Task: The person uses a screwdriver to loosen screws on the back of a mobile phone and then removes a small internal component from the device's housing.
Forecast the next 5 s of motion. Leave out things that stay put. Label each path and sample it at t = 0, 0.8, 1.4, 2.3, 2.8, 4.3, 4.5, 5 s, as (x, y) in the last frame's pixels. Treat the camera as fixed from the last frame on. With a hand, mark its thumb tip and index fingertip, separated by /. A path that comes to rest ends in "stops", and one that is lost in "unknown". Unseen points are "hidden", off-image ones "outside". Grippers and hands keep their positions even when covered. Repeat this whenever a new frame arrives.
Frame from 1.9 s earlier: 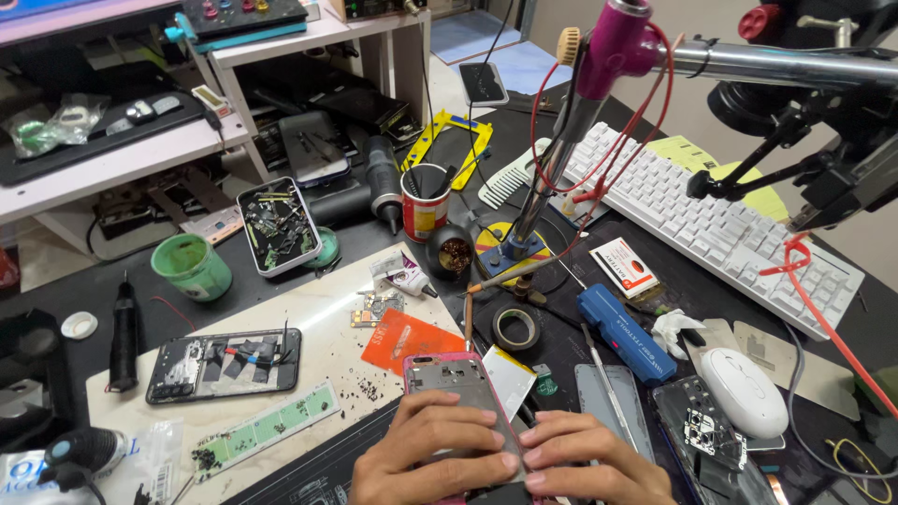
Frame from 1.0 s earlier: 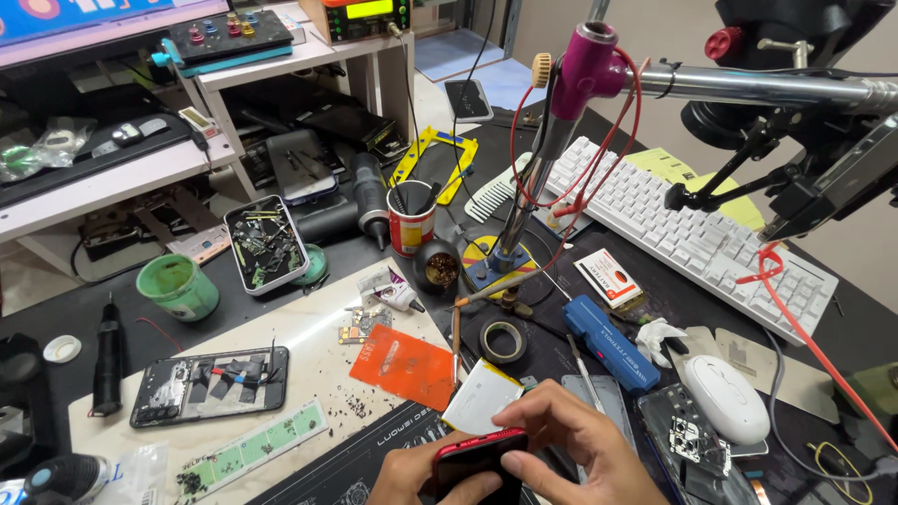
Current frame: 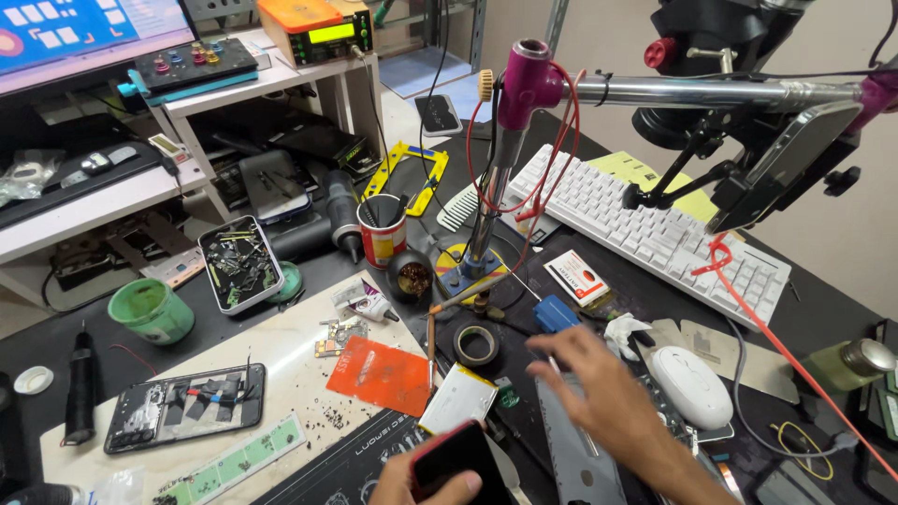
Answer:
pink-framed phone without back cover: (460, 470) (442, 434) (431, 435) (425, 426) (425, 426) (432, 424) stops
blue rotary tool with metal rod: (560, 318) (603, 364) (609, 415) (537, 458) (539, 463) (562, 461) (614, 406) (575, 335)
left hand: (473, 478)/(475, 427) (435, 417)/(421, 375) (427, 418)/(408, 373) (437, 416)/(423, 365) (435, 413)/(424, 364) (435, 414)/(423, 373) (436, 411)/(426, 375) (433, 404)/(428, 371)
right hand: (534, 372)/(533, 345) (588, 334)/(592, 327) (619, 347)/(575, 395) (524, 476)/(528, 412) (529, 483)/(530, 414) (555, 484)/(548, 422) (586, 431)/(604, 378) (548, 334)/(578, 313)

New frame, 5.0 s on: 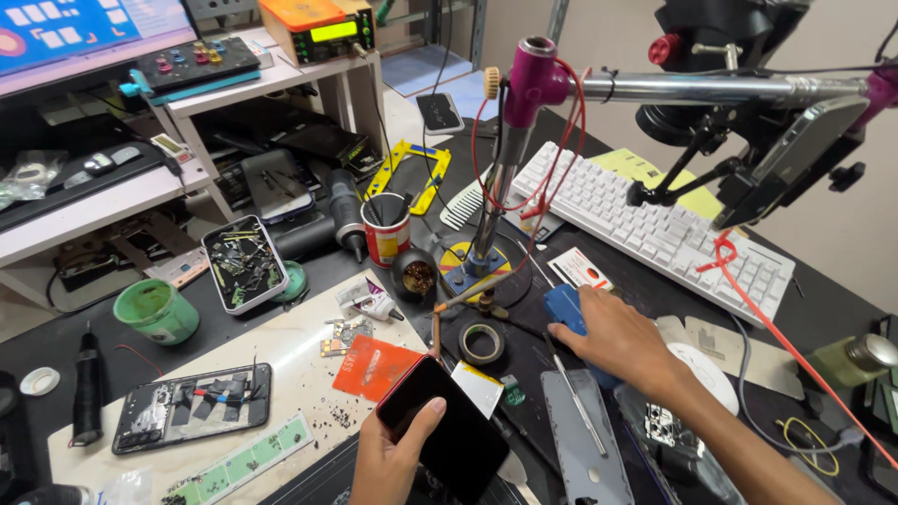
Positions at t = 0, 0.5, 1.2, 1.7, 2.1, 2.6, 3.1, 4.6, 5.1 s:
pink-framed phone without back cover: (443, 425) (448, 428) (434, 421) (425, 427) (408, 422) (411, 421) (417, 422) stops
blue rotary tool with metal rod: (581, 331) (546, 298) (545, 304) (545, 303) (593, 336) (583, 423) (579, 418) (582, 412) (584, 410)
left hand: (440, 401)/(434, 368) (425, 393)/(426, 356) (437, 397)/(433, 375) (436, 397)/(430, 368) (423, 396)/(426, 363) (433, 406)/(435, 362) (437, 417)/(440, 372) stops
right hand: (554, 330)/(584, 309) (522, 303)/(549, 274) (470, 450)/(476, 439) (528, 309)/(555, 277) (576, 327)/(600, 316) (582, 422)/(564, 393) (570, 444)/(567, 384) (566, 439)/(568, 378) (571, 439)/(570, 375)

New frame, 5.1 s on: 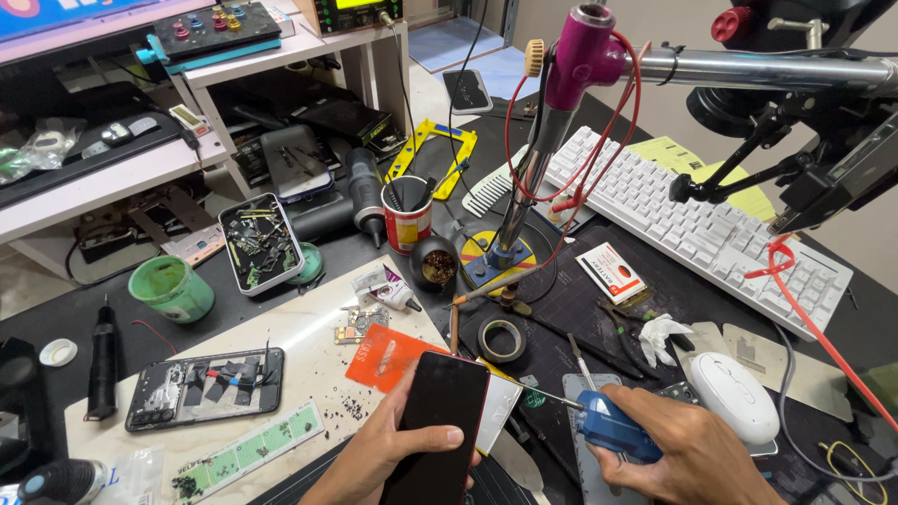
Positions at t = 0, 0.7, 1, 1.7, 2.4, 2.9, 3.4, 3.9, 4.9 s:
blue rotary tool with metal rod: (619, 428) (615, 435) (615, 440) (610, 445) (606, 449) (604, 452) (614, 451) (619, 442) (635, 423)
right hand: (599, 455)/(601, 384) (604, 465)/(600, 393) (605, 471)/(598, 398) (601, 478)/(596, 409) (599, 487)/(588, 411) (596, 490)/(584, 415) (601, 484)/(594, 411) (603, 469)/(599, 394) (607, 441)/(610, 354)

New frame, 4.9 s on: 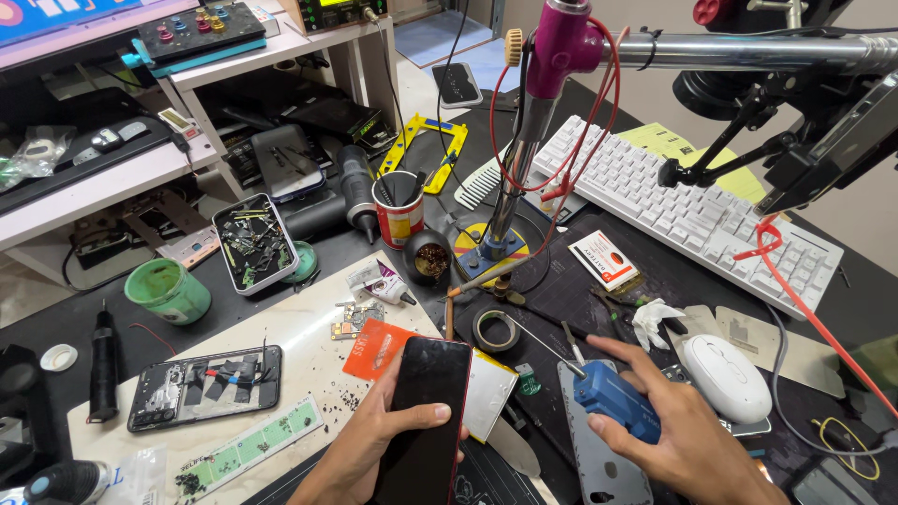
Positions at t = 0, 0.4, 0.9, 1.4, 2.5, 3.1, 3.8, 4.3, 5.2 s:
pink-framed phone without back cover: (424, 419) (421, 421) (424, 419) (424, 415) (415, 423) (413, 420) (412, 416) (412, 417) (409, 409)
blue rotary tool with metal rod: (617, 401) (618, 403) (626, 401) (625, 408) (587, 437) (582, 446) (578, 453) (582, 450) (600, 414)
left hand: (448, 408)/(446, 363) (445, 409)/(441, 361) (446, 411)/(440, 356) (448, 410)/(441, 356) (438, 405)/(434, 351) (436, 400)/(427, 350) (435, 398)/(426, 347) (434, 398)/(423, 347) (430, 390)/(428, 354)
right hand: (592, 421)/(595, 338) (601, 424)/(615, 326) (609, 422)/(648, 313) (606, 425)/(646, 312) (572, 472)/(564, 398) (575, 485)/(562, 412) (574, 491)/(562, 416) (574, 491)/(566, 416) (585, 448)/(585, 382)

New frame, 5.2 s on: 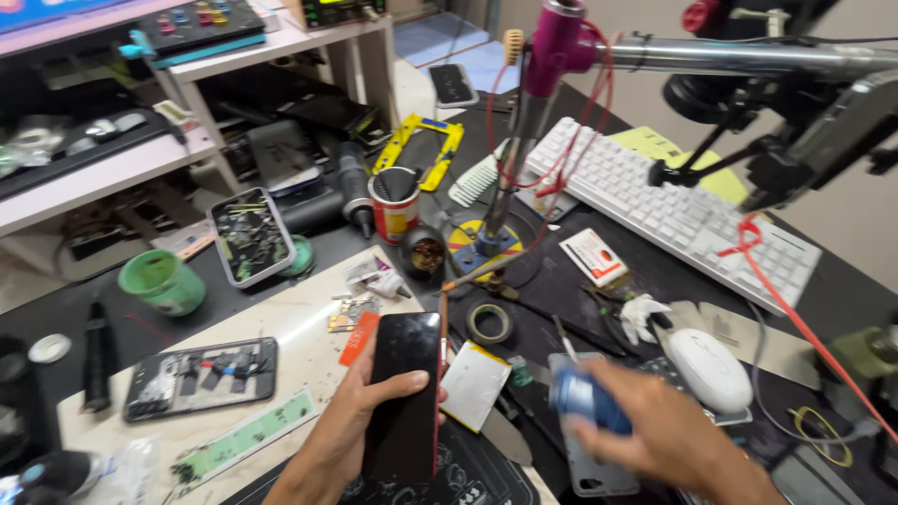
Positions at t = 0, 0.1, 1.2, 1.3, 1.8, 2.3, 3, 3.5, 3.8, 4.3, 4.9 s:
pink-framed phone without back cover: (404, 396) (410, 395) (428, 357) (456, 400) (492, 391) (334, 332) (210, 309) (221, 311) (286, 333) (358, 352) (440, 419)
blue rotary tool with metal rod: (588, 401) (619, 360) (578, 305) stops
green and white screw organizer strip: (243, 440) (243, 440) (243, 440) (243, 440) (243, 440) (243, 440) (241, 440) (347, 403) (430, 402) (473, 394) (473, 394)
left hand: (426, 376)/(423, 343) (429, 374)/(425, 344) (436, 382)/(431, 369) (447, 410)/(458, 387) (414, 397)/(400, 326) (319, 326)/(331, 305) (188, 302)/(207, 278) (198, 305)/(217, 273) (271, 323)/(285, 296) (345, 339)/(362, 314) (434, 411)/(438, 384)
right hand: (574, 433)/(574, 371) (596, 382)/(617, 336) (533, 349)/(529, 342) (536, 375)/(505, 394) (521, 420)/(514, 402) (414, 437)/(401, 386) (295, 433)/(275, 398) (401, 405)/(384, 373) (484, 420)/(460, 380) (521, 377)/(516, 353) (527, 416)/(518, 395)

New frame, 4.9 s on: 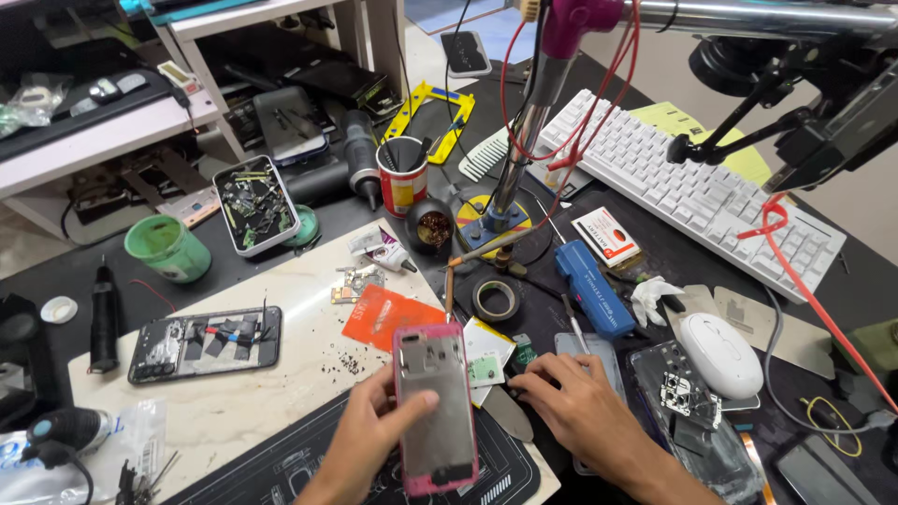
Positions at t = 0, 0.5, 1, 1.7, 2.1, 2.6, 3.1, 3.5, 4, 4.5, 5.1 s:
pink-framed phone without back cover: (435, 408) (436, 429) (434, 429) (431, 439) (433, 430) (427, 432) (425, 428) (419, 427) (353, 405) (331, 393) (335, 396)
small silver precision screwdriver: hidden hidden hidden hidden hidden outside (532, 338) (548, 345) (485, 369) (449, 389) (448, 389)
left hand: (430, 401)/(434, 372) (431, 430)/(434, 387) (427, 423)/(430, 390) (430, 433)/(432, 396) (428, 432)/(431, 394) (420, 427)/(422, 388) (419, 429)/(419, 386) (410, 422)/(415, 385) (345, 395)/(355, 364) (319, 383)/(325, 356) (324, 386)/(330, 356)
right hand: (525, 408)/(516, 387) (568, 428)/(543, 416) (584, 435)/(576, 421) outside/(549, 488) (565, 492)/(562, 475) (627, 498)/(616, 480) (522, 356)/(534, 337) (539, 349)/(544, 343) (473, 384)/(473, 373) (460, 403)/(440, 380) (457, 401)/(441, 384)

